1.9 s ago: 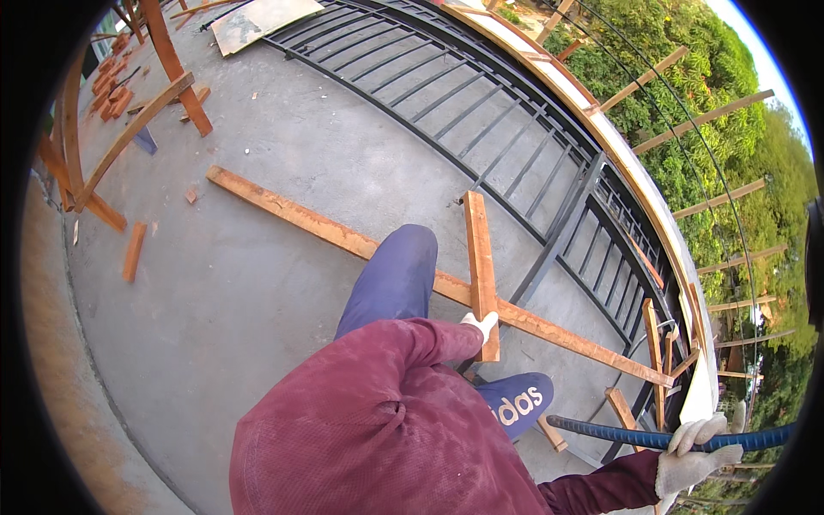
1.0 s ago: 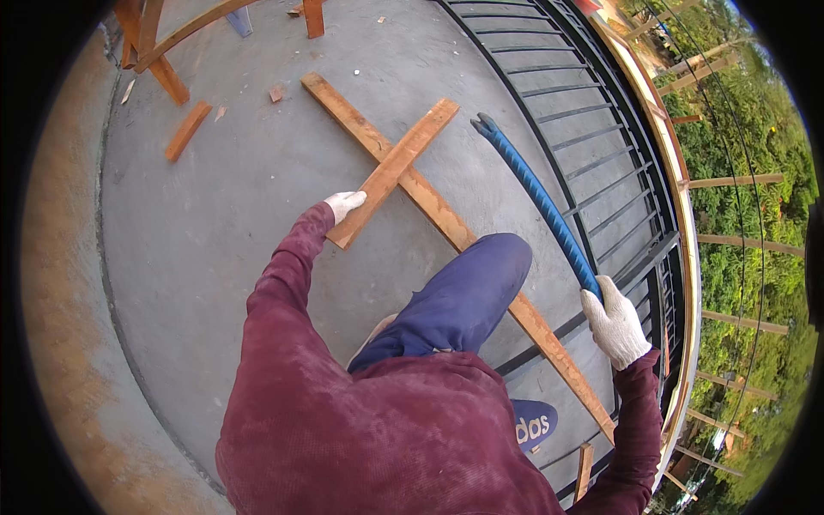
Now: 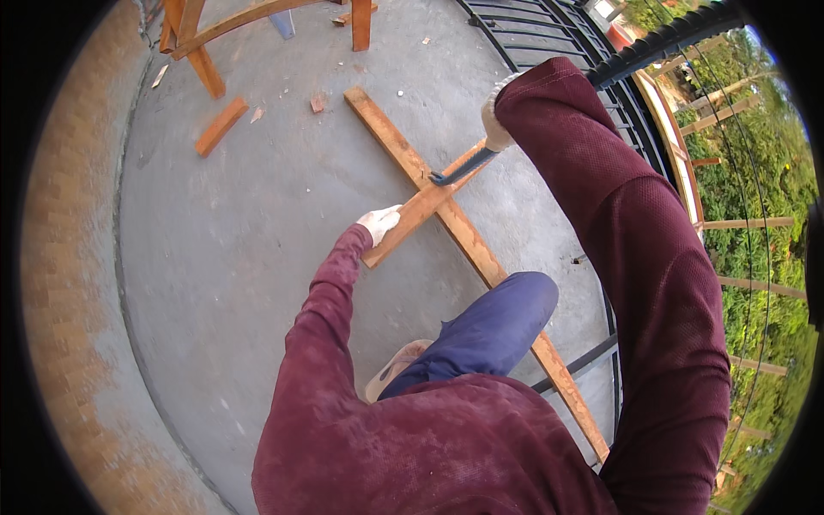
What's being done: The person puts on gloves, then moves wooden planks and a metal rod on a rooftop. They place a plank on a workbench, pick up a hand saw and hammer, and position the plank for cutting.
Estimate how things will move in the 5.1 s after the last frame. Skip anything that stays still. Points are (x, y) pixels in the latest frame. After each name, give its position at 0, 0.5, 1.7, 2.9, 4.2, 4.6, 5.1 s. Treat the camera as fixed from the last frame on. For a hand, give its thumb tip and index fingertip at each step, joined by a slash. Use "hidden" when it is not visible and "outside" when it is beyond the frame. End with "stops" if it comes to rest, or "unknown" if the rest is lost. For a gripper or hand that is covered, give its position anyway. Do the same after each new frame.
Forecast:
short wooden block: (424, 205) (426, 195) (437, 182) (490, 180) (547, 184) stops
long wooden plank: (487, 264) (487, 264) (487, 264) (487, 264) (565, 376) (557, 370) (550, 369)
blue rebar crowbar: (496, 145) (469, 147) (554, 247) (541, 265) (532, 249) stops
wooden-handled hammer: (543, 483) (543, 483) (543, 483) (543, 483) (543, 483) (540, 456) (582, 467)
red-handled screwdriver: hidden hidden hidden hidden (467, 467) (487, 441) (487, 441)
left hand: (397, 215)/(399, 207) (381, 207)/(382, 201) (401, 231)/(379, 213) (522, 183)/(516, 203) (519, 332)/(540, 316) (533, 353)/(551, 330) (530, 354)/(549, 332)
right hand: (496, 142)/(515, 136) (485, 135)/(492, 127) (661, 316)/(662, 312) (588, 332)/(591, 327) (457, 463)/(457, 462) (529, 449)/(529, 445) (560, 460)/(570, 458)

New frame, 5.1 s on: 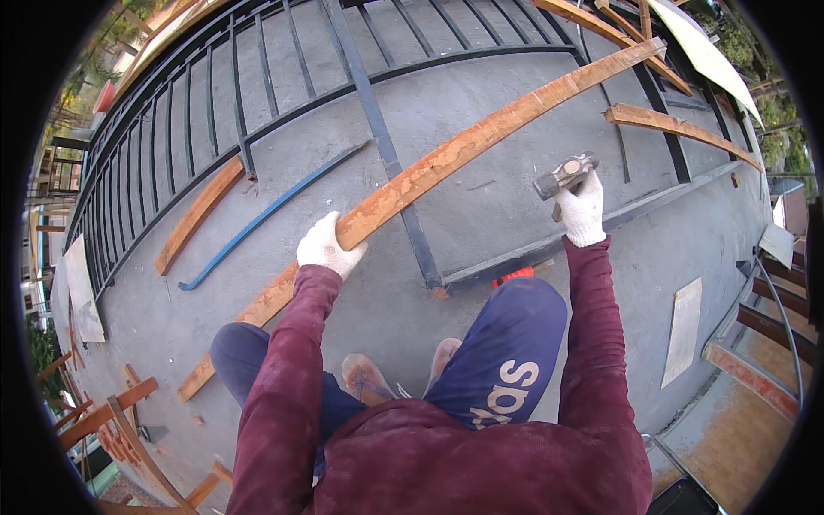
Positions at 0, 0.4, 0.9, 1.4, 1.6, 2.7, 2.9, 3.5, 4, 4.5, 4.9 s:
long wooden plank: (406, 188) (377, 210) (260, 324) hidden hidden hidden hidden hidden hidden hidden hidden
wooden-handled hammer: (566, 183) (547, 197) (624, 260) (530, 483) hidden hidden hidden hidden hidden hidden hidden
left hand: (361, 245)/(335, 213) (378, 244)/(355, 194) (337, 303)/(322, 262) unknown
right hand: (559, 187)/(559, 167) (544, 183)/(548, 187) (659, 204)/(648, 181) unknown

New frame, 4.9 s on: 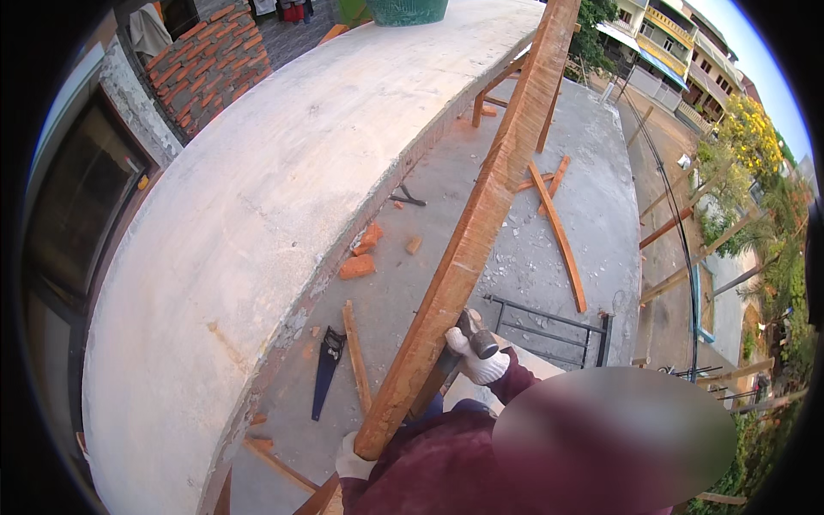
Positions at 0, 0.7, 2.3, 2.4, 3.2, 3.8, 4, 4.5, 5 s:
long wooden plank: (415, 360) (393, 376) (421, 245) (419, 235) (410, 235) (458, 214) (475, 221) (471, 227) (445, 262)
wooden-handled hammer: (457, 354) (480, 262) (473, 208) (475, 203) (471, 209) (491, 197) (519, 179) (519, 165) (530, 131)
left hand: (378, 450)/(357, 433) (397, 401)/(368, 388) (400, 352)/(356, 342) (401, 353)/(353, 342) (393, 362)/(346, 351) (412, 366)/(380, 355) (418, 369)/(388, 358) (403, 368)/(382, 364) (414, 351)/(397, 343)
right hand: (446, 332)/(435, 308) (481, 214)/(458, 207) (472, 163)/(454, 161) (468, 164)/(451, 161) (461, 173)/(443, 162) (485, 175)/(463, 176) (491, 184)/(476, 184) (486, 155)/(476, 152) (519, 116)/(500, 115)

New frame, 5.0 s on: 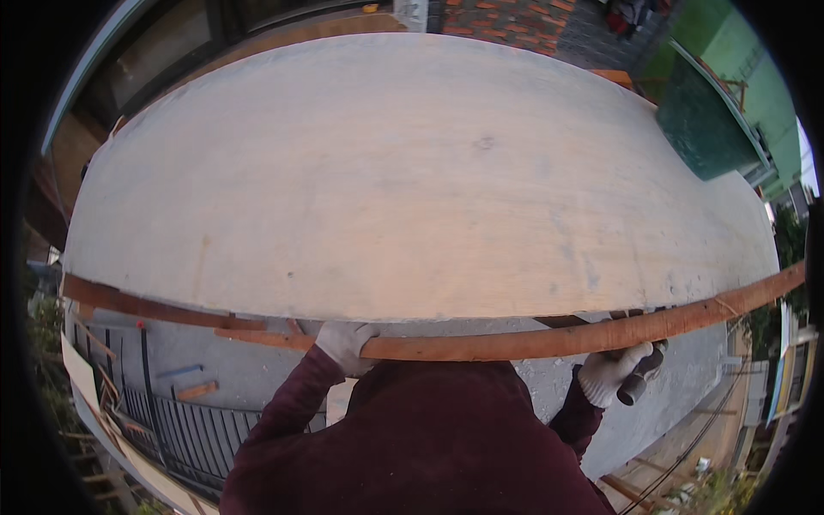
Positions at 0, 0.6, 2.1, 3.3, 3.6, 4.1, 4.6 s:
long wooden plank: (463, 348) (415, 327) (518, 344) (408, 336) (414, 350) (409, 343) (407, 330)
wooden-handled hammer: (637, 360) (636, 327) (650, 361) (624, 319) (632, 350) (626, 325) (618, 326)
left hand: (375, 353)/(374, 336) (388, 342)/(391, 317) (376, 347)/(380, 330) (366, 355)/(385, 315) (365, 366)/(391, 317) (367, 344)/(354, 321) (378, 338)/(366, 306)
right hand: (647, 343)/(643, 316) (656, 308)/(640, 291) (661, 338)/(659, 317) (678, 311)/(672, 280) (678, 329)/(680, 290) (690, 306)/(675, 279) (686, 312)/(675, 286)

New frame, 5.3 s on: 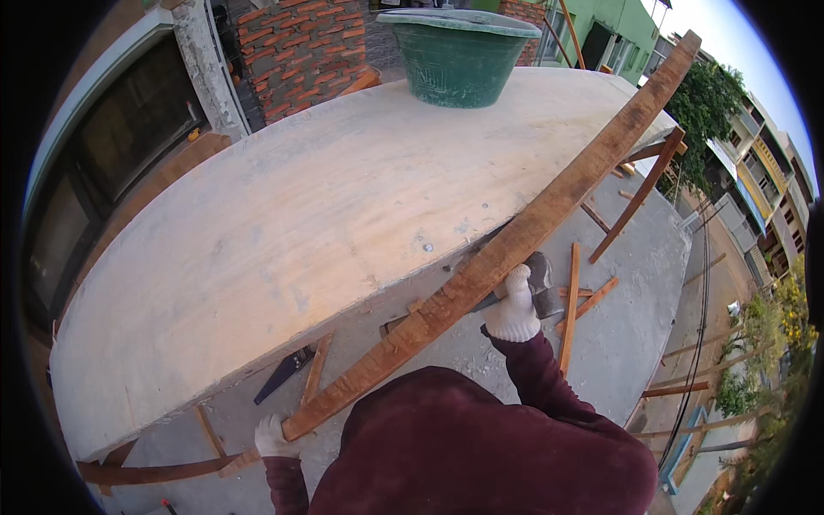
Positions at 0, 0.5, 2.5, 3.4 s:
long wooden plank: (418, 328) (428, 353) (651, 279) (613, 192)
wooden-handled hammer: (496, 294) (533, 299) hidden (639, 90)
left hand: (315, 436)/(288, 422) (317, 437)/(295, 422) (644, 336)/(641, 304) (459, 240)/(415, 204)
right hand: (521, 266)/(491, 245) (541, 278)/(504, 255) unknown

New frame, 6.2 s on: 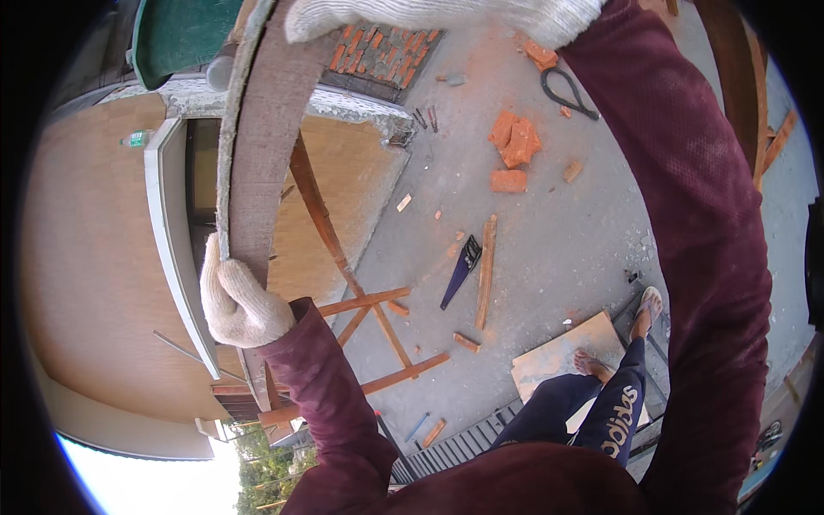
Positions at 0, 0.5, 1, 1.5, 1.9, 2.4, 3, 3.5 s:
long wooden plank: (736, 90) (736, 90) hidden hidden hidden (449, 363) (454, 334) (457, 313)
left hand: (223, 261)/(213, 242) (278, 232)/(240, 222) (266, 222)/(235, 222) (655, 325)/(608, 229) (694, 252)/(675, 202) (494, 383)/(434, 345) (435, 376)/(410, 360) (438, 353)/(419, 341)
right hand: (298, 21)/outside outside unknown

